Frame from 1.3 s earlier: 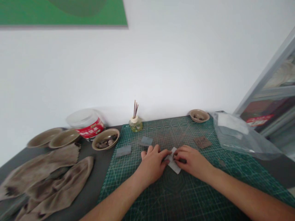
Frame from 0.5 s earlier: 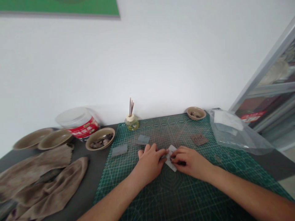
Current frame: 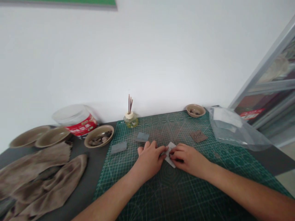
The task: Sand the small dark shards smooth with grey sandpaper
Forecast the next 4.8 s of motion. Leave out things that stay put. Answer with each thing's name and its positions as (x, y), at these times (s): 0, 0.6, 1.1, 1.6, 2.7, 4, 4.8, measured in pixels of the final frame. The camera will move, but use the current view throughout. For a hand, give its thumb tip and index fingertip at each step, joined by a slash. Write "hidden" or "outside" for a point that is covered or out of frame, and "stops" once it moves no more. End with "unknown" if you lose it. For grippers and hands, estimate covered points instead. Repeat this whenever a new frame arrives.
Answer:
small dark shard: (172, 153) (174, 158) (175, 150) (178, 151) (176, 150) (170, 157) (172, 149)
right hand: (174, 159)/(173, 161) (175, 160)/(175, 163) (175, 157)/(176, 160) (177, 154)/(178, 156) (174, 157)/(175, 159) (173, 159)/(174, 162) (172, 154)/(171, 155)

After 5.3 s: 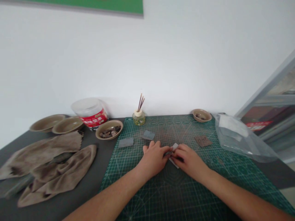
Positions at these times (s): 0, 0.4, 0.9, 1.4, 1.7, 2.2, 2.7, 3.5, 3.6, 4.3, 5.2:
light grey sandpaper square: (174, 153) (174, 153) (174, 153) (175, 156) (176, 150) (174, 144) (175, 145) (175, 142) (174, 144) (182, 135) (177, 144)
small dark shard: (172, 154) (178, 158) (173, 148) (159, 140) (161, 145) (161, 143) (159, 137) (161, 139) (161, 138) (165, 139) (168, 145)
left hand: (169, 154)/(171, 149) (169, 154)/(172, 149) (170, 151)/(174, 149) (163, 142)/(165, 138) (163, 146)/(167, 148) (169, 147)/(167, 146) (163, 139)/(163, 140) (164, 142)/(164, 138) (164, 141)/(163, 137) (166, 141)/(167, 138) (172, 149)/(167, 145)
right hand: (176, 158)/(177, 160) (179, 161)/(181, 163) (176, 150)/(178, 141) (177, 164)/(180, 153) (178, 155)/(177, 153) (172, 153)/(170, 142) (175, 148)/(175, 149) (176, 149)/(178, 149) (176, 150)/(177, 149) (181, 135)/(179, 131) (174, 143)/(172, 144)

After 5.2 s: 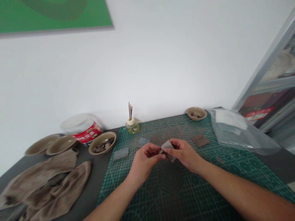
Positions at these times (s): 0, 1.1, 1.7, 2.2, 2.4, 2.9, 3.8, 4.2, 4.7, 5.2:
light grey sandpaper square: (169, 150) (170, 152) (170, 152) (172, 148) (170, 149) (170, 152) (171, 153) (171, 153) (173, 146) (168, 148)
left hand: (165, 156)/(160, 152) (164, 156)/(163, 158) (164, 158)/(163, 159) (163, 153)/(158, 147) (163, 152)/(159, 150) (163, 156)/(161, 157) (164, 157)/(164, 159) (164, 156)/(163, 159) (162, 158)/(162, 153) (164, 155)/(163, 154)
right hand: (165, 150)/(165, 151) (165, 150)/(166, 152) (166, 150)/(166, 151) (170, 143)/(169, 145) (167, 147)/(167, 149) (166, 149)/(166, 152) (166, 151)/(165, 154) (167, 152)/(165, 154) (170, 145)/(170, 146) (164, 150)/(167, 148)

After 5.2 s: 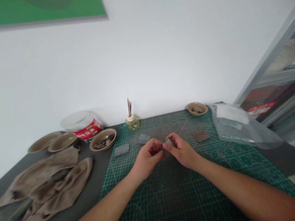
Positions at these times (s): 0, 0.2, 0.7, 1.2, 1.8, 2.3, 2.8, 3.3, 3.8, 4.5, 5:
light grey sandpaper square: (168, 144) (167, 146) (170, 148) (168, 152) (173, 140) (165, 154) (169, 154) (167, 153) (167, 154) (170, 144) (172, 140)
small dark shard: (161, 148) (159, 151) (162, 153) (159, 158) (159, 149) (160, 156) (163, 156) (163, 156) (162, 156) (158, 145) (157, 145)
left hand: (164, 151)/(163, 150) (164, 153)/(164, 154) (163, 156)/(164, 158) (164, 158)/(165, 160) (162, 151)/(162, 146) (164, 158)/(164, 159) (164, 159)/(166, 162) (165, 159)/(164, 160) (164, 158)/(161, 161) (158, 148)/(156, 149) (159, 149)/(155, 148)
right hand: (164, 146)/(167, 144) (162, 150)/(165, 144) (163, 155)/(165, 147) (165, 158)/(167, 150) (172, 138)/(172, 137) (166, 147)/(166, 146) (165, 150)/(166, 147) (166, 148)/(166, 146) (165, 147)/(165, 146) (167, 149)/(167, 140) (167, 146)/(167, 135)

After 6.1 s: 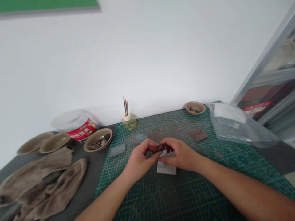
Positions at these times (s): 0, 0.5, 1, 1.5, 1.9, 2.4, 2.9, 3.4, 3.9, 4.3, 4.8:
small dark shard: (160, 148) (166, 149) (162, 148) (164, 153) (168, 159) (170, 157) (173, 160) (169, 159) (169, 155) (170, 154) (170, 152)
left hand: (160, 153)/(158, 150) (158, 158)/(162, 155) (164, 165)/(169, 161) (164, 165)/(164, 160) (163, 166)/(164, 158) (163, 167)/(163, 158) stops
right hand: (161, 162)/(159, 150) (165, 146)/(165, 147) (166, 150)/(162, 146) (167, 158)/(165, 152) (170, 166)/(168, 164) (170, 164)/(170, 165) (172, 165)/(173, 167) (172, 163)/(172, 166) (171, 161)/(171, 164) (171, 158)/(171, 160) (171, 160)/(171, 161)

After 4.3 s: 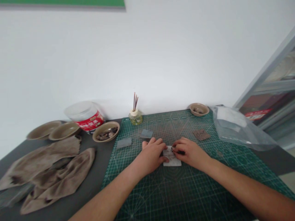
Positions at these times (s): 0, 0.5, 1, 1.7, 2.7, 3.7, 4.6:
light grey sandpaper square: (171, 157) (171, 157) (171, 157) (171, 157) (172, 157) (178, 151) hidden
small dark shard: (174, 149) (175, 147) (173, 156) (172, 154) (154, 136) (147, 133) (127, 123)
left hand: (167, 161)/(166, 154) (168, 161)/(166, 152) (167, 161)/(166, 153) (167, 160)/(166, 152) (157, 140)/(158, 138) (151, 135)/(150, 134) (132, 122)/(130, 123)
right hand: (175, 153)/(175, 155) (175, 155)/(175, 156) (175, 159)/(175, 161) (172, 160)/(173, 161) (170, 157)/(166, 135) (182, 153)/(180, 151) (145, 150)/(146, 139)

